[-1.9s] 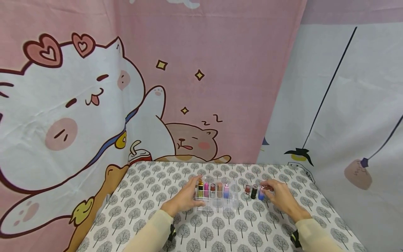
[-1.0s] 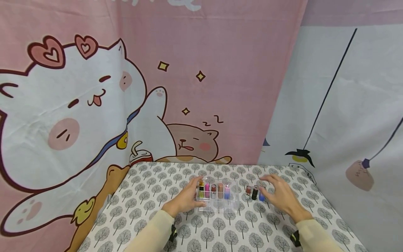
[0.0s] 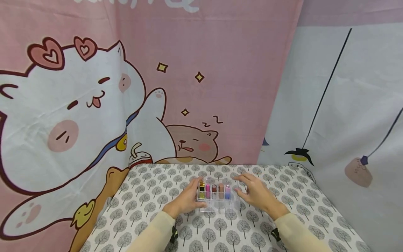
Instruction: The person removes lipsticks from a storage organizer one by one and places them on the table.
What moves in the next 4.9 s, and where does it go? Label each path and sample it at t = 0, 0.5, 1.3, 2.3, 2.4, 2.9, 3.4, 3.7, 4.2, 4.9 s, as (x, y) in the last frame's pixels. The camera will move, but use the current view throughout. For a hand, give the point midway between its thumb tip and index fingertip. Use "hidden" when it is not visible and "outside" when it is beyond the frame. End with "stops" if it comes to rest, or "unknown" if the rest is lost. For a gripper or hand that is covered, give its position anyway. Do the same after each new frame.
pink and blue gradient lipstick: (227, 192) (227, 192) (227, 192) (227, 192) (227, 193) (228, 189) (228, 185) (228, 184) (231, 182) (242, 179)
right hand: (238, 185) (232, 188) (232, 188) (232, 188) (232, 188) (232, 186) (233, 183) (233, 182) (237, 179) (248, 175)

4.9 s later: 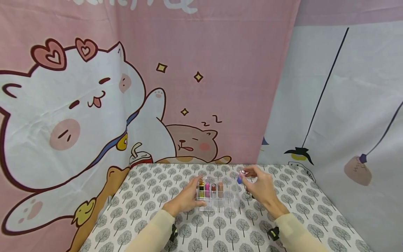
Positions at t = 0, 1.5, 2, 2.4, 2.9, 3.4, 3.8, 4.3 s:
pink and blue gradient lipstick: (241, 178) (267, 175) (271, 181) (273, 187) (271, 192) stops
right hand: (247, 174) (274, 171) (278, 175) (278, 183) (276, 186) stops

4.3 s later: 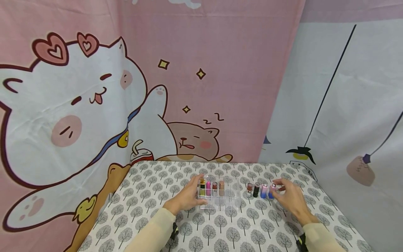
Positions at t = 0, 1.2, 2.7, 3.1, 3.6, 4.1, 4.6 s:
right hand: (277, 189) (270, 184) (242, 185) (236, 185) (231, 186) (227, 186) (225, 185)

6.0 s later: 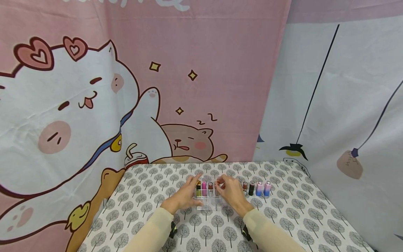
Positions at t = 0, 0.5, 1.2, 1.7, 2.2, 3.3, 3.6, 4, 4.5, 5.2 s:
rose-gold lipstick: (217, 189) (217, 189) (218, 188) (218, 186) (218, 185) (223, 182) (226, 180) (232, 179) (240, 178) (253, 176)
right hand: (221, 185) (221, 185) (221, 185) (223, 184) (223, 182) (229, 180) (232, 178) (238, 175) (246, 174) (259, 172)

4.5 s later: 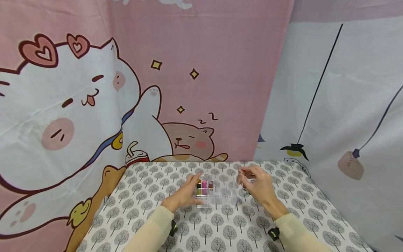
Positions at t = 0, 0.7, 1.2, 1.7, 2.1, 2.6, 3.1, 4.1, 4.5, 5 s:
rose-gold lipstick: (240, 177) (253, 175) (256, 177) (255, 181) (252, 185) (250, 190) (248, 194) (246, 195) (246, 195) hidden
right hand: (246, 173) (260, 171) (264, 173) (262, 178) (259, 182) (257, 187) (253, 191) (252, 191) (251, 184) (235, 181)

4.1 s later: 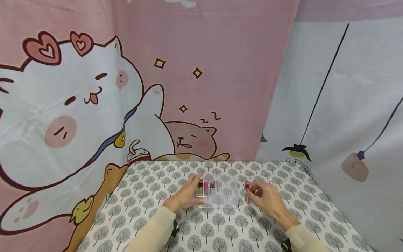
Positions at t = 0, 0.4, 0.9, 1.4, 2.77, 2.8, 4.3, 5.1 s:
dark red lipstick with clear cap: (212, 185) (212, 185) (212, 185) (212, 185) (212, 185) (212, 185) (214, 181) (223, 178)
right hand: (254, 191) (253, 184) (237, 181) (223, 183) (216, 182) (216, 182) (218, 178) (228, 176)

